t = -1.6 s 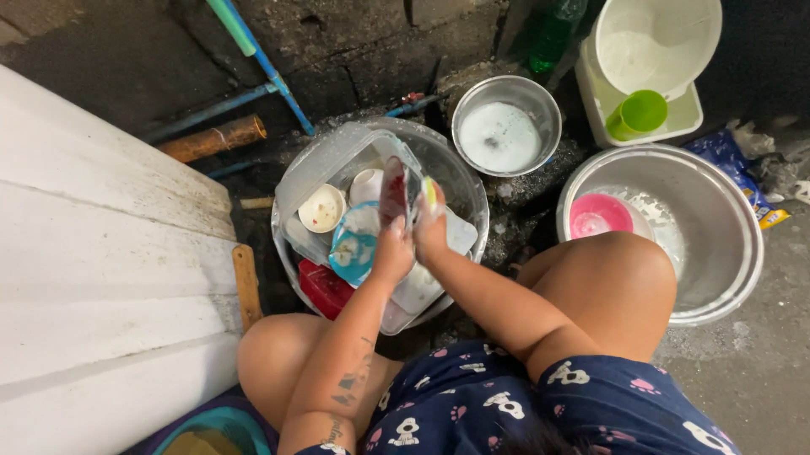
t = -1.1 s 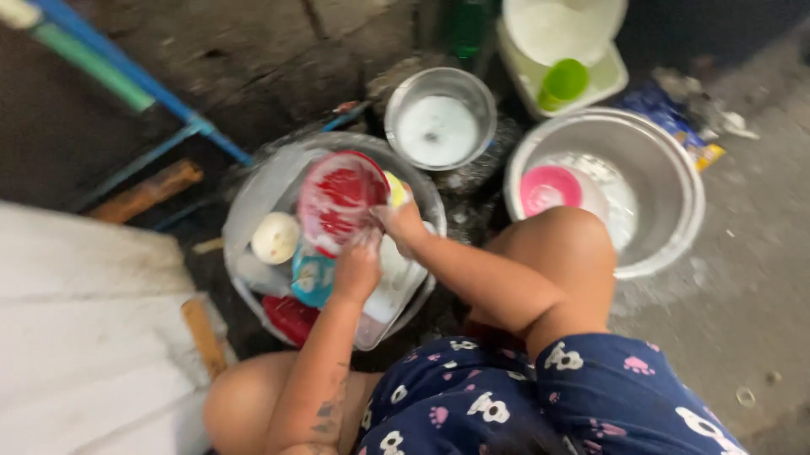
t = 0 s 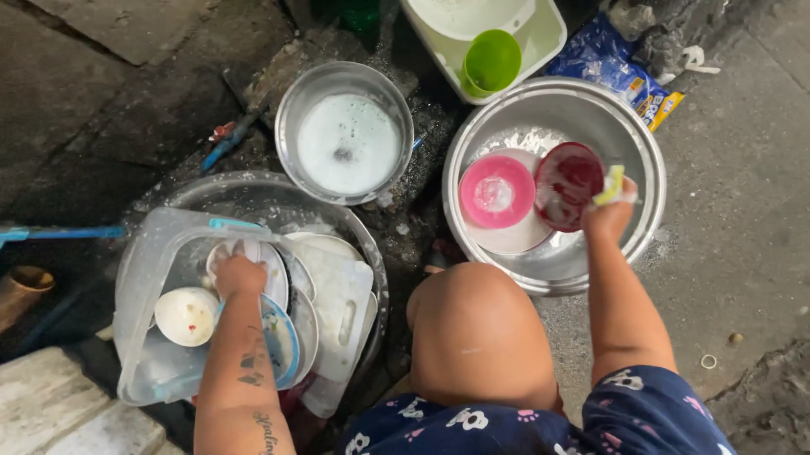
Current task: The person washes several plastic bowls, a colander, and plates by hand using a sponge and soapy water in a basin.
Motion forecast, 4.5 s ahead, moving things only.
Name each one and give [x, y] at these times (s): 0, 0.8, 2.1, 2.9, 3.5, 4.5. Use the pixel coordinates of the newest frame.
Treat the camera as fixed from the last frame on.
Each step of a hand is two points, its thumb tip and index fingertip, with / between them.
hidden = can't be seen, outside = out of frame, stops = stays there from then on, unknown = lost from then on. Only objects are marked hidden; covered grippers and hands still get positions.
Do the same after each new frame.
red plastic bowl: [568, 186] [502, 200] stops
yellow sponge: [611, 186] [364, 130] [277, 370] [290, 335] [227, 398] [444, 109]
small white patterned bowl: [238, 262] [244, 280] [264, 351] [256, 357] [253, 308] [414, 165]
left hand: [264, 261]/[236, 242] [249, 309]/[229, 275] [239, 363]/[227, 331] [223, 365]/[222, 334] [233, 314]/[236, 298] [279, 306]/[253, 291]
right hand: [593, 189]/[621, 176] [374, 158]/[358, 126] [281, 370]/[280, 360] [298, 349]/[296, 328] [231, 396]/[217, 363] [446, 143]/[443, 101]

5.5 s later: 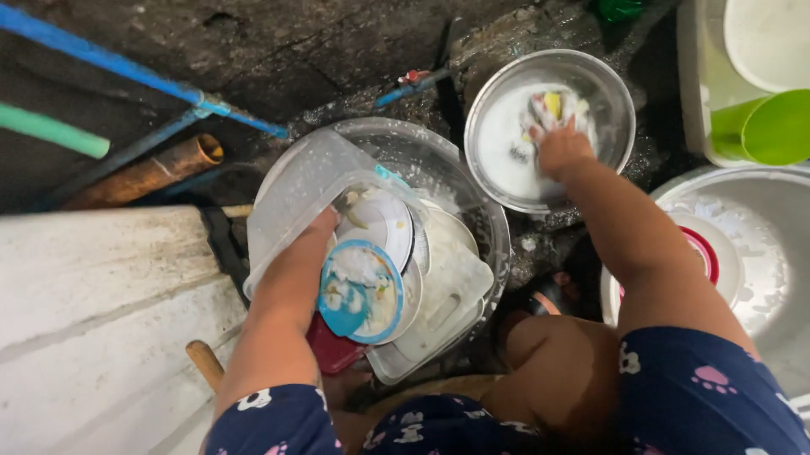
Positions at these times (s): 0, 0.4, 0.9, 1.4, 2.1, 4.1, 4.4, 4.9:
yellow sponge: [551, 107] [524, 122] hidden hidden [512, 201] [512, 201] [552, 178] [233, 381]
cream bowl: [306, 219] [310, 219] [242, 233] [208, 202] [219, 209] [224, 196] [226, 226] [291, 318]
left hand: [325, 202]/[310, 184] [330, 227]/[334, 212] [218, 285]/[183, 238] [135, 230]/[172, 212] [144, 234]/[170, 213] [201, 221]/[195, 179] [206, 261]/[222, 222] [242, 338]/[233, 308]
right hand: [539, 148]/[529, 128] [525, 152]/[530, 130] [97, 147]/[51, 80] unknown

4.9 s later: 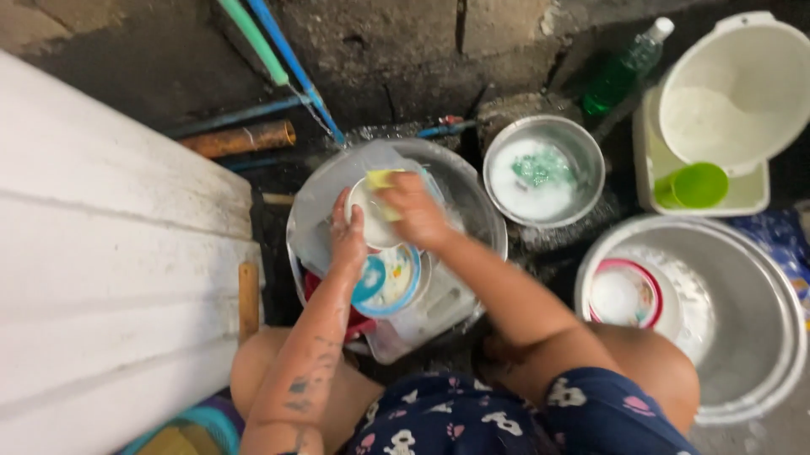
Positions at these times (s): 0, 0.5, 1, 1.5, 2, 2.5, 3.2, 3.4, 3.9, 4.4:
yellow sponge: [382, 186] [373, 260] [366, 283] [373, 298] [400, 295] [392, 260] [423, 244] [411, 237] [443, 232] [710, 216]
cream bowl: [378, 211] [369, 251] [379, 240] [384, 253] [393, 257] [407, 254] [389, 226] [394, 222] [395, 216] [662, 223]
left hand: [354, 201]/[343, 187] [353, 234]/[352, 218] [360, 235]/[352, 225] [369, 239]/[367, 228] [376, 237]/[374, 229] [381, 237]/[382, 231] [407, 239]/[398, 226] [400, 233]/[389, 223] [402, 213]/[375, 215] [383, 233]/[371, 217]
right hand: [399, 213]/[380, 188] [386, 265]/[375, 261] [376, 272]/[368, 261] [383, 282]/[377, 274] [403, 287]/[388, 266] [399, 257]/[390, 242] [412, 234]/[414, 231] [397, 231]/[405, 209] [409, 235]/[431, 210] [693, 233]/[703, 216]

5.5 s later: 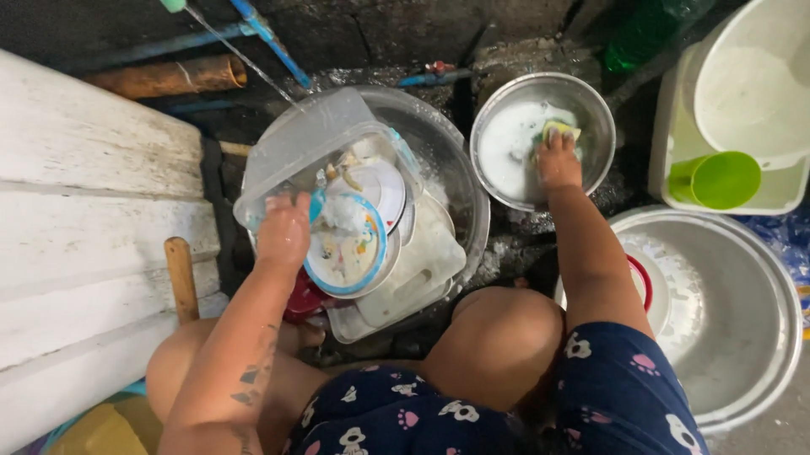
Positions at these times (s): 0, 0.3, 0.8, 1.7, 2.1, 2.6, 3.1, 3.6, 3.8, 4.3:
yellow sponge: [559, 133] [462, 162] [363, 254] [393, 200] [405, 223] [589, 215] [663, 255] [577, 141] [565, 145] [288, 137]
small blue plastic dish: [313, 206] [349, 223] [377, 219] [362, 229] [376, 239] [559, 229] [632, 295] stops
blue-rimmed cartoon plate: [343, 241] [343, 241] [343, 241] [343, 241] [343, 241] [341, 238] [342, 244] [323, 155] [303, 81] [295, 91]
left hand: [296, 216]/[299, 201] [324, 221]/[315, 204] [345, 227]/[359, 225] [350, 244]/[352, 231] [362, 237]/[364, 229] [377, 263]/[392, 254] [369, 239]/[368, 244] [285, 137]/[267, 123] [269, 86]/[243, 63] [244, 128]/[231, 112]
right hand: [539, 162]/[542, 145] [458, 170]/[455, 161] [347, 260]/[350, 219] [364, 209]/[369, 200] [375, 219]/[383, 206] [580, 236]/[585, 204] [634, 248]/[665, 242] [551, 169]/[555, 151] [557, 145]/[566, 135] [289, 154]/[293, 115]

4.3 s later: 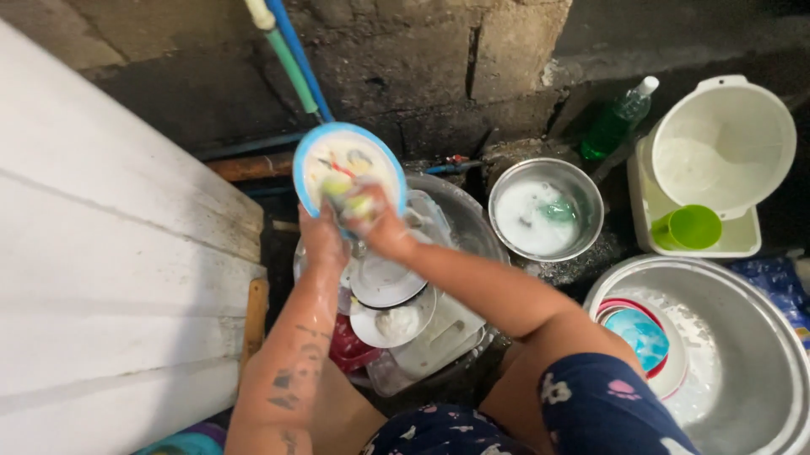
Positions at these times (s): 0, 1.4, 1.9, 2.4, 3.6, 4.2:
yellow sponge: [354, 202] [369, 258] [387, 282] [394, 303] [808, 440] [670, 427]
blue-rimmed cartoon plate: [349, 177] [373, 243] [363, 257] [365, 245] [758, 417] [665, 375]
white plate with black streaks: [386, 270] [386, 270] [386, 270] [386, 270] [411, 273] [403, 268]
left hand: [322, 196]/[311, 186] [361, 260]/[349, 238] [351, 265]/[343, 243] [349, 252]/[344, 258] [399, 294]/[394, 278] [427, 291]/[415, 268]
right hand: [353, 216]/[360, 186] [361, 283]/[370, 255] [389, 297]/[385, 270] [424, 234]/[407, 226] [771, 419]/outside [648, 402]/[682, 418]

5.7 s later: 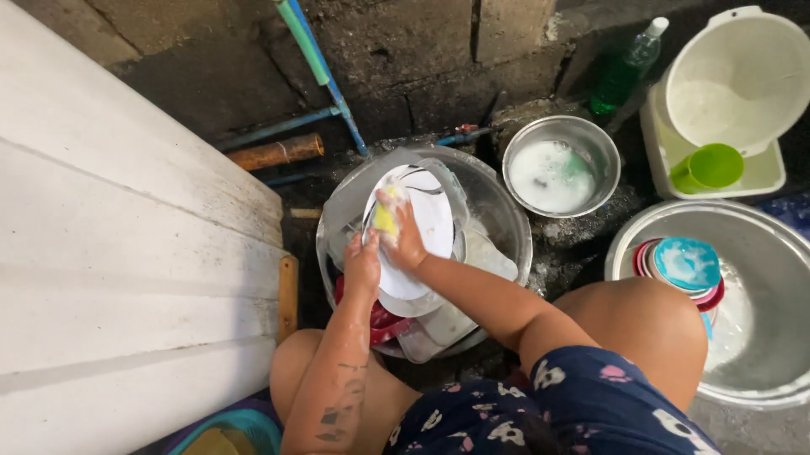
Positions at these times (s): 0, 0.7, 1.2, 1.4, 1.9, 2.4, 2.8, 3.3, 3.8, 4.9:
yellow sponge: [386, 216] [437, 168] [393, 231] [443, 171] [402, 224] [450, 193] [451, 199] hidden hidden outside
white plate with black streaks: [409, 231] [432, 234] [442, 237] [430, 229] [414, 210] [418, 204] [440, 214] [439, 208] [464, 199] outside
left hand: [375, 227]/[382, 240] [401, 227]/[386, 217] [407, 244]/[403, 234] [410, 240]/[394, 222] [390, 217]/[387, 216] [390, 216]/[388, 213] [412, 225]/[406, 220] [407, 216]/[397, 216] [431, 211]/[422, 219] [424, 235]/[416, 224]
right hand: [382, 201]/[416, 175] [409, 177]/[432, 155] [387, 240]/[389, 202] [376, 247]/[381, 205] [388, 233]/[406, 198] [429, 217]/[445, 186] [429, 230]/[459, 186] [481, 170]/[469, 158] [440, 206]/[442, 180] outside

